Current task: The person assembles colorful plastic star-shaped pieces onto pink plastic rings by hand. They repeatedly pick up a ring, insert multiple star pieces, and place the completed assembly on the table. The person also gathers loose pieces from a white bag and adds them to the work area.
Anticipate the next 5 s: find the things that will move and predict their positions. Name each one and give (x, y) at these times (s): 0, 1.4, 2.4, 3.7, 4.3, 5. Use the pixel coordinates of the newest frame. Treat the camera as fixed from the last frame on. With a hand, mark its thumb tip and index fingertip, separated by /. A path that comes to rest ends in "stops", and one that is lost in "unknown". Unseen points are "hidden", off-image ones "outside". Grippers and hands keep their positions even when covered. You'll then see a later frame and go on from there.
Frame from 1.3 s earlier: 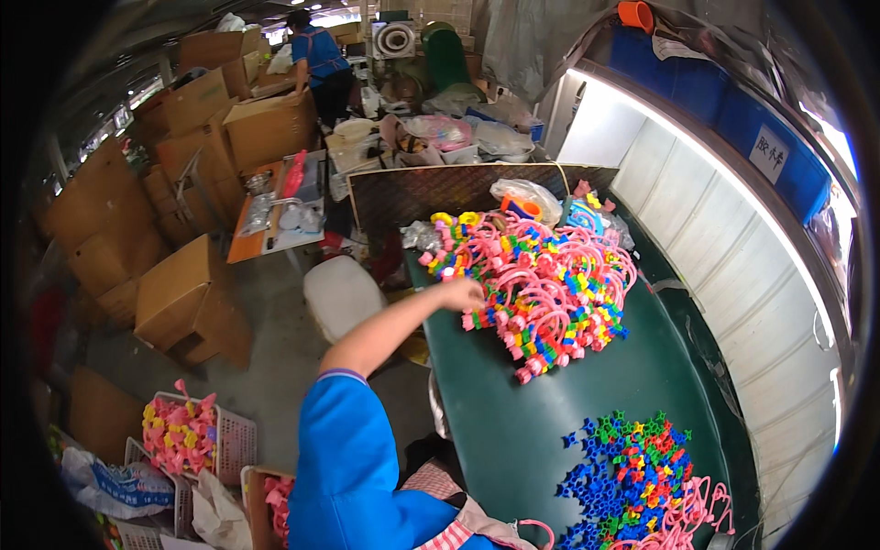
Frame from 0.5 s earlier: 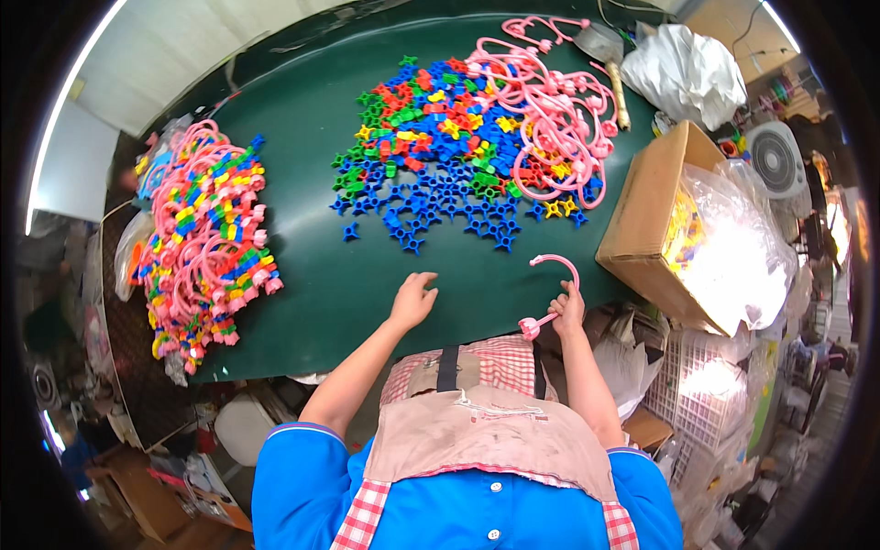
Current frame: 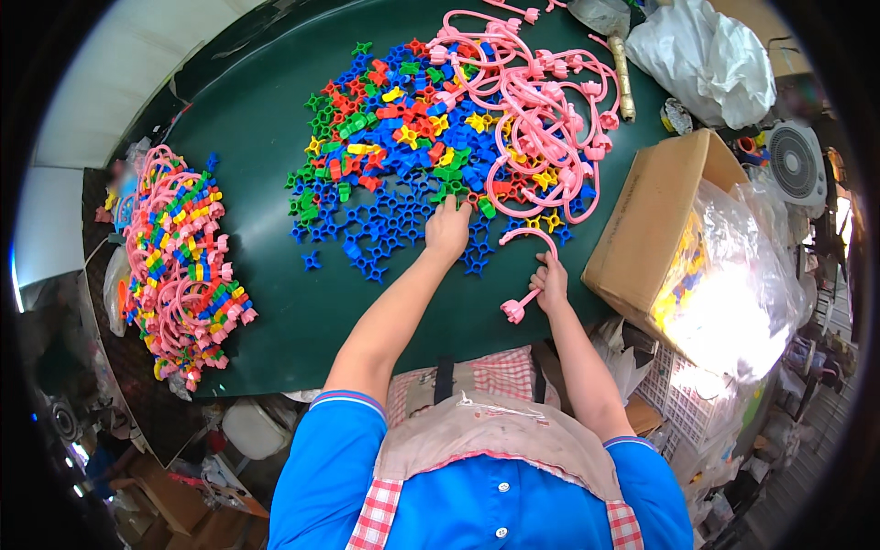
pink plastic open ring: (551, 250) (549, 259) (556, 259) (440, 304) (357, 360) (357, 360)
pink plastic open ring: hidden hidden hidden hidden (604, 190) (639, 128)
bunch of colorful plastic stars: hidden (450, 228) (552, 241) (439, 290) hidden hidden
left hand: (456, 221)/(462, 212) (456, 233)/(456, 227) (495, 216)/(491, 206) (420, 294)/(417, 267) (370, 280)/(372, 266) (432, 249)/(433, 236)
right hand: (547, 253)/(536, 258) (556, 263)/(543, 279) (568, 259)/(561, 279) (502, 262)/(500, 258) (549, 217)/(540, 200) (628, 143)/(628, 129)

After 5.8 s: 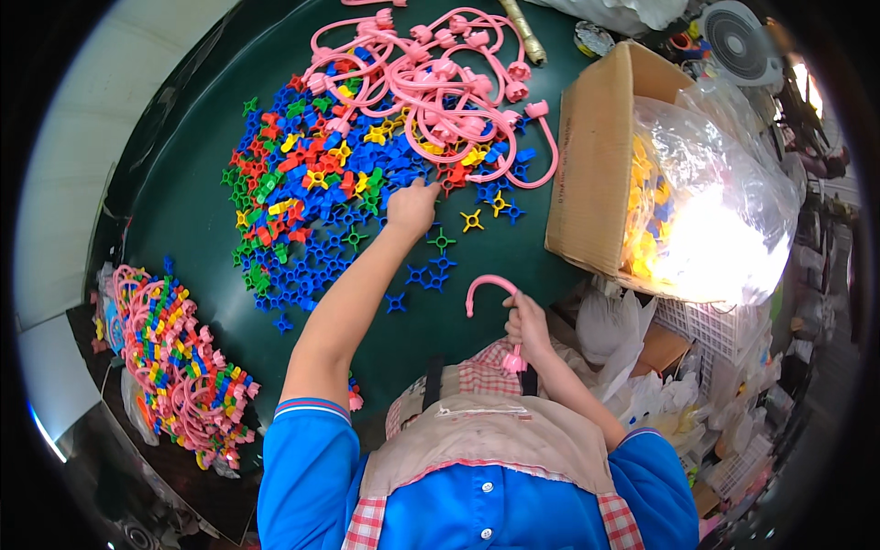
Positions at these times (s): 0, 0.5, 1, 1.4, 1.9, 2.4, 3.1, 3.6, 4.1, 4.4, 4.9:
pink plastic open ring: (513, 291) (546, 283) (569, 271) (560, 272) (536, 249) (524, 238) (500, 278) (494, 285) (513, 281) (528, 246) (491, 322)
bunch of colorful plastic stars: hidden hidden (433, 211) (423, 221) (431, 248) (433, 235) (458, 261) (417, 259) (485, 261) (500, 218) (439, 280)
yellow plastic star: hidden hidden hidden hidden hidden hidden (482, 258) (434, 240) (428, 226) (451, 239) (422, 298)
left hand: (427, 205)/(435, 195) (469, 224)/(473, 220) (445, 222)/(444, 211) (426, 236)/(431, 222) (422, 251)/(434, 238) (427, 253)/(434, 246) (450, 261)/(457, 254) (411, 263)/(418, 251) (446, 246)/(445, 222) (459, 242)/(448, 232) (419, 269)/(432, 274)
right hand: (519, 292)/(508, 305) (546, 283)/(533, 293) (572, 274)/(551, 286) (563, 276)/(544, 287) (539, 252)/(523, 266) (529, 244)/(513, 260) (509, 275)/(494, 301) (505, 283)/(490, 313) (521, 280)/(512, 305) (532, 257)/(517, 283) (478, 304)/(470, 317)

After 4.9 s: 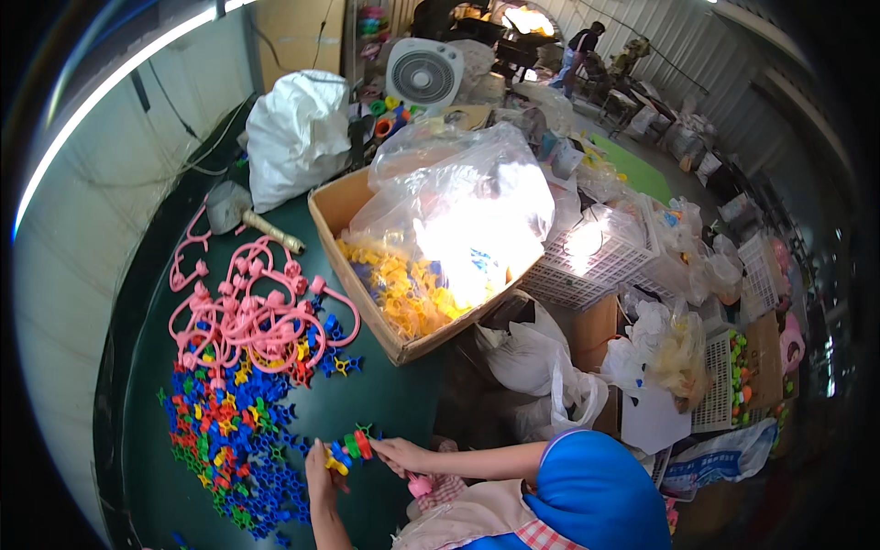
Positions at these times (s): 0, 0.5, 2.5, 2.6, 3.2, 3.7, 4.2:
pink plastic open ring: (374, 444) hidden outside stops
pink plastic open ring: hidden hidden (316, 325) (300, 327) (357, 395) (350, 399) (337, 364)
bunch of colorful plastic stars: (353, 447) hidden outside stops
yellow plastic star: (335, 463) hidden outside stops
bunch of colorful plastic stars: hidden hidden hidden hidden (301, 432) (305, 423) (309, 413)
left hand: (317, 447)/(332, 445) (353, 538)/(349, 528) (366, 507)/(337, 492) (340, 480)/(324, 464) (302, 435)/(298, 431) (302, 412)/(302, 404) (314, 413)/(310, 406)
right hand: (374, 441)/(383, 453) (524, 484)/(525, 482) (327, 325)/(338, 311) (305, 321)/(310, 313) (375, 392)/(372, 379) (368, 422)/(356, 408) (358, 366)/(361, 385)

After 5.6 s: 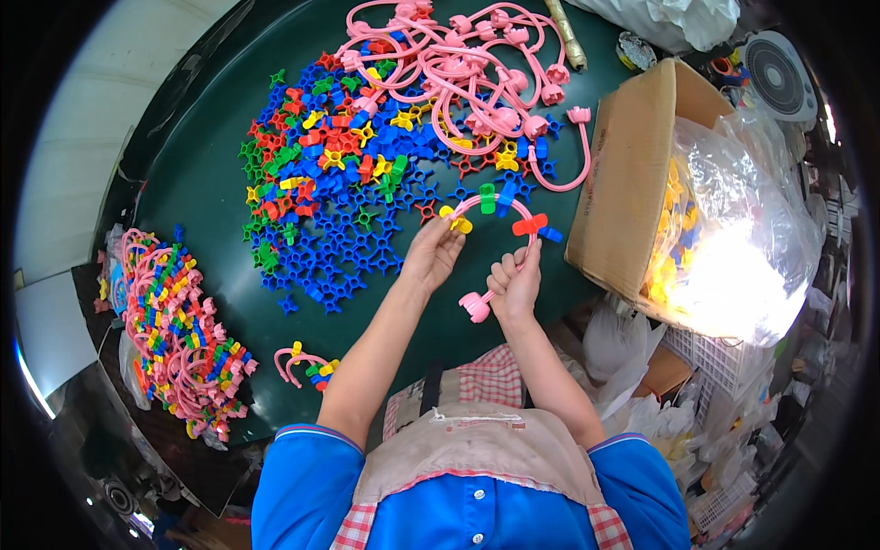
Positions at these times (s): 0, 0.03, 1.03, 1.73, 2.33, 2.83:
pink plastic open ring: (529, 223) (529, 220) (332, 339) (318, 346) stops
pink plastic open ring: (587, 164) (587, 164) (487, 190) (514, 113) (527, 259) (517, 235)
bunch of colorful plastic stars: (502, 203) (501, 203) (352, 367) hidden hidden hidden
bunch of colorful plastic stars: hidden hidden hidden hidden (489, 180) (431, 227)
left hand: (446, 216)/(450, 213) (444, 217)/(449, 214) (315, 328)/(306, 314) (429, 226)/(431, 217) (480, 198)/(485, 191) (433, 225)/(437, 219)
right hand: (539, 240)/(521, 263) (541, 239)/(522, 263) (429, 194)/(450, 177) (513, 138)/(517, 124) (528, 262)/(539, 253) (530, 236)/(515, 258)

